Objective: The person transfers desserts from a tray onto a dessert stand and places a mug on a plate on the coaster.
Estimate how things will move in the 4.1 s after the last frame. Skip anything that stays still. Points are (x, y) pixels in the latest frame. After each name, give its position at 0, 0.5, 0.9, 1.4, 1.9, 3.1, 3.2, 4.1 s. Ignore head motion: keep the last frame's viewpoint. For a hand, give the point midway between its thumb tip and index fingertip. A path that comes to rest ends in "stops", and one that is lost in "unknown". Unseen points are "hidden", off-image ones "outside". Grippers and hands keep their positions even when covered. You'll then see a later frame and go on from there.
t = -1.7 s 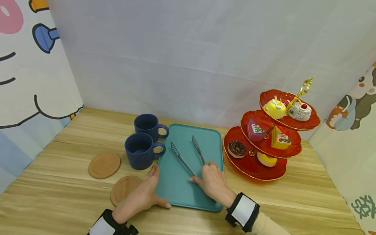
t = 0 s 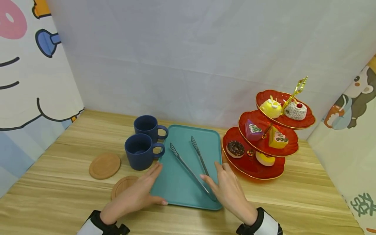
round wooden coaster: (105, 166) (105, 166) (105, 166) (105, 166) (106, 165) (107, 172) (106, 172) (102, 144)
left hand: (164, 178) (154, 174) (136, 173) (116, 157) (115, 159) (108, 160) (107, 160) (100, 136)

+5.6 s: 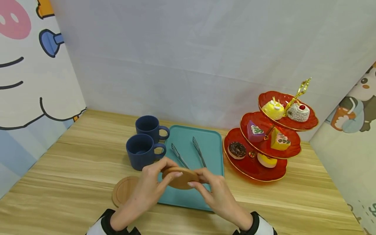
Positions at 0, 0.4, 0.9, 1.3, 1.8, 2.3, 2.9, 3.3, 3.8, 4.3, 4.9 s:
round wooden coaster: (181, 178) (185, 180) (216, 172) (238, 177) (243, 193) (242, 197) stops
left hand: (179, 168) (178, 168) (162, 158) (153, 155) (152, 155) (151, 156) (151, 157) (150, 157) (136, 144) (145, 151) (146, 149)
right hand: (186, 176) (191, 175) (219, 169) (238, 173) (241, 181) (243, 185) (245, 187) (248, 185) (243, 181) stops

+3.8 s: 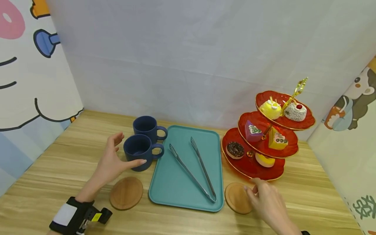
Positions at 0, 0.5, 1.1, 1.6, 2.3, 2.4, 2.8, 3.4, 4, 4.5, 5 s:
dark blue mug: (139, 153) (138, 151) (138, 152) (138, 152) (136, 154) (135, 154) (141, 158) (159, 172) (167, 176) (171, 178) (183, 176)
left hand: (134, 145) (143, 151) (144, 150) (143, 150) (141, 151) (141, 150) (147, 155) (165, 168) (172, 173) (175, 175) (171, 172)
right hand: (241, 181) (240, 182) (240, 182) (240, 183) (238, 183) (237, 182) (223, 174) (191, 166) (187, 174) (191, 174) (204, 173)

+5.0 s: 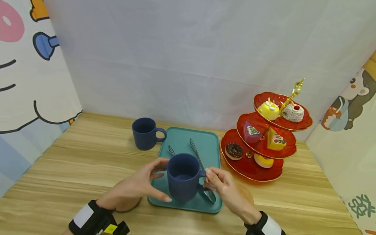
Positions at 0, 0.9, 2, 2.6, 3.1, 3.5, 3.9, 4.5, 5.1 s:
dark blue mug: (183, 177) (239, 177) (242, 186) (244, 187) (246, 189) stops
left hand: (171, 174) (157, 165) (159, 167) stops
right hand: (203, 174) (256, 179) (257, 186) (258, 188) (261, 193) (259, 193) (257, 185) (261, 167) (240, 154)

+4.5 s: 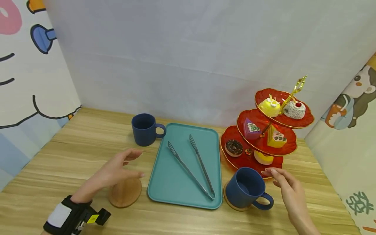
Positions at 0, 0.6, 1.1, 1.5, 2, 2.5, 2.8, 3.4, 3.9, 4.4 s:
round wooden coaster: (125, 192) (125, 192) (126, 191) (126, 191) (125, 192) (122, 192) (122, 192) (155, 170) (175, 170) (184, 169)
left hand: (144, 160) (135, 178) (132, 185) (132, 187) (130, 186) (128, 186) (130, 175) (155, 159) (172, 158) (169, 154)
right hand: (261, 164) (240, 151) (215, 151) (204, 154) (197, 160) (196, 163) (195, 164) (183, 165) (179, 167) (189, 165)

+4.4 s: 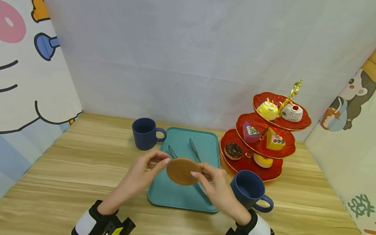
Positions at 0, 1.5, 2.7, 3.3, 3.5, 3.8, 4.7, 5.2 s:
round wooden coaster: (184, 172) (275, 183) (272, 202) stops
left hand: (169, 157) (159, 154) (156, 153) (152, 152) (148, 148) (139, 140) (143, 132) (146, 131)
right hand: (189, 168) (274, 176) (273, 189) (280, 183) (279, 176) (277, 169) (272, 170) (268, 173)

